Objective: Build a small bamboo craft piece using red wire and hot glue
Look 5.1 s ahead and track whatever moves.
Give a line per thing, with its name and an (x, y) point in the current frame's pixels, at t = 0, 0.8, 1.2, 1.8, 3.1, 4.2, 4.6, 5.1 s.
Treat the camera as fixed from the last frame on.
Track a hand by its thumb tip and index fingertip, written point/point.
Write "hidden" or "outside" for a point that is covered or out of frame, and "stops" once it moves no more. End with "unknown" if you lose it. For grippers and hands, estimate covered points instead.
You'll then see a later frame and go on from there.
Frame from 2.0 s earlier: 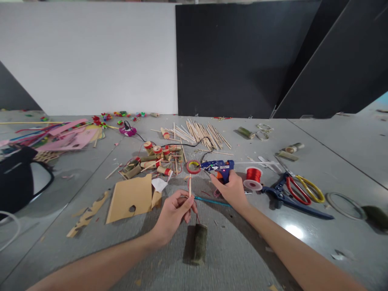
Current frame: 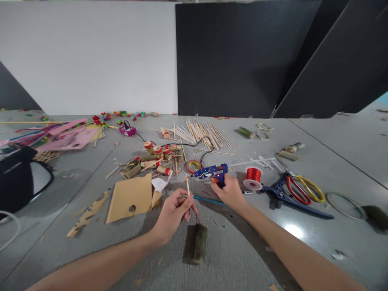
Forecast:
blue hot glue gun: (213, 172) (213, 172) (213, 172) (214, 172) (214, 172) (224, 161) (215, 160) (215, 161)
short thin red wire: (198, 217) (198, 217) (198, 217) (197, 217) (197, 211) (196, 209) (196, 208) (196, 205)
right hand: (213, 181)/(217, 185) (214, 181)/(220, 185) (213, 182)/(219, 186) (214, 181)/(220, 185) (214, 181)/(221, 185) (214, 173)/(223, 171) (218, 170)/(218, 166) (219, 171)/(220, 167)

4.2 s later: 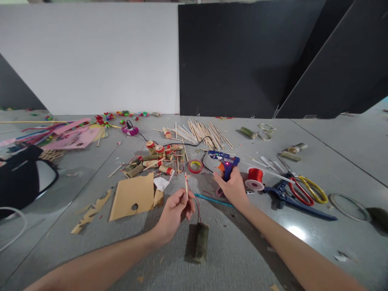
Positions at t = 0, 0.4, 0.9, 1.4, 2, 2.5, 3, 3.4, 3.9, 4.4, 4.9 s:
blue hot glue gun: (226, 161) (217, 159) (216, 161) (213, 164) stops
thin wooden stick: (187, 188) (187, 186) (188, 185) (191, 188) (191, 188) (193, 190) (197, 191) (197, 191) (194, 190) (182, 183) (182, 183)
short thin red wire: (198, 209) (198, 208) (198, 205) (198, 205) (199, 205) (199, 207) (199, 208) (199, 208) (199, 204) (194, 187) (196, 189)
left hand: (189, 193)/(193, 199) (189, 193)/(193, 200) (190, 193)/(194, 200) (193, 194)/(196, 200) (192, 194)/(196, 199) (194, 195)/(197, 202) (197, 198)/(199, 207) (196, 197)/(197, 208) (193, 195)/(194, 207) (185, 190)/(186, 198) (185, 190)/(187, 199)
right hand: (216, 173)/(225, 171) (219, 170)/(220, 166) (220, 171)/(222, 167) (219, 171)/(219, 170) (217, 173)/(219, 166) (201, 190)/(200, 189) (202, 187)/(202, 191) (203, 187)/(202, 191) (202, 188)/(203, 192) (201, 194)/(204, 199) (207, 184)/(208, 192)

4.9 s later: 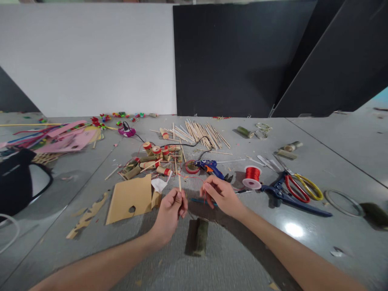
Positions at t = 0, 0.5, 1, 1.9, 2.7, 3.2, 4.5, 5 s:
thin wooden stick: (180, 184) (180, 183) (180, 184) (181, 185) (181, 184) (179, 184) (181, 185) (189, 189)
short green bamboo tube: (202, 237) (203, 219) (204, 216) (204, 217) (204, 217) (203, 219) (194, 221) (202, 227)
short thin red wire: (193, 189) (194, 179) (194, 176) (195, 177) (194, 177) (193, 176) (190, 195) (196, 197)
left hand: (183, 191)/(185, 200) (183, 191)/(185, 199) (184, 191)/(185, 199) (185, 192)/(184, 200) (182, 190)/(185, 199) (182, 190)/(185, 198) (184, 195)/(186, 199) (191, 198)/(194, 201)
right hand: (205, 184)/(205, 192) (207, 179)/(207, 186) (208, 176)/(209, 183) (207, 176)/(210, 184) (207, 175)/(212, 184) (206, 177)/(211, 185) (198, 241)/(204, 204) (212, 230)/(208, 220)

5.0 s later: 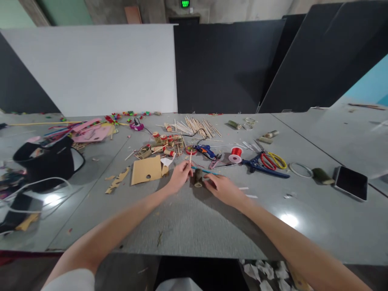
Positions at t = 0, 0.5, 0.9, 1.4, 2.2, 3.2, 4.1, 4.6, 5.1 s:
thin wooden stick: (190, 159) (185, 161) (185, 164) (185, 166) (190, 167) (182, 155) (176, 154) (167, 162) (169, 161)
short thin red wire: (195, 164) (194, 165) (193, 165) (194, 166) hidden (189, 163) (186, 164) (182, 169) (181, 166)
left hand: (192, 164)/(193, 168) (184, 166)/(185, 167) (183, 167)/(185, 169) (183, 167)/(183, 168) (189, 169)/(192, 169) (179, 161)/(181, 162) (173, 161)/(176, 158) (159, 167)/(162, 161) (159, 167)/(160, 165)
right hand: (206, 183)/(204, 180) (209, 181)/(208, 184) (208, 183)/(207, 186) (206, 184)/(207, 188) (203, 183)/(199, 170) (205, 180)/(201, 169) (206, 180)/(201, 169) (204, 186)/(197, 172) (203, 188)/(195, 174)

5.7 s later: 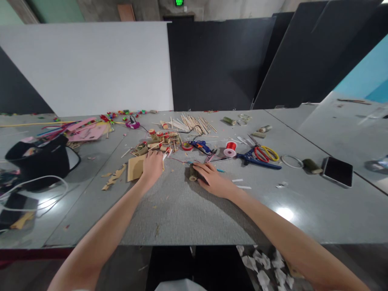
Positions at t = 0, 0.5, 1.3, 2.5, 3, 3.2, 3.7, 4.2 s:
thin wooden stick: (168, 154) (178, 157) (177, 158) (176, 158) (174, 159) (174, 156) (170, 152) (169, 153)
left hand: (162, 158)/(165, 158) (176, 163)/(177, 163) (175, 163)/(177, 164) (176, 163)/(176, 164) (170, 164)/(172, 163) (168, 163)/(171, 161) (166, 158)/(169, 156) (169, 156)/(171, 157)

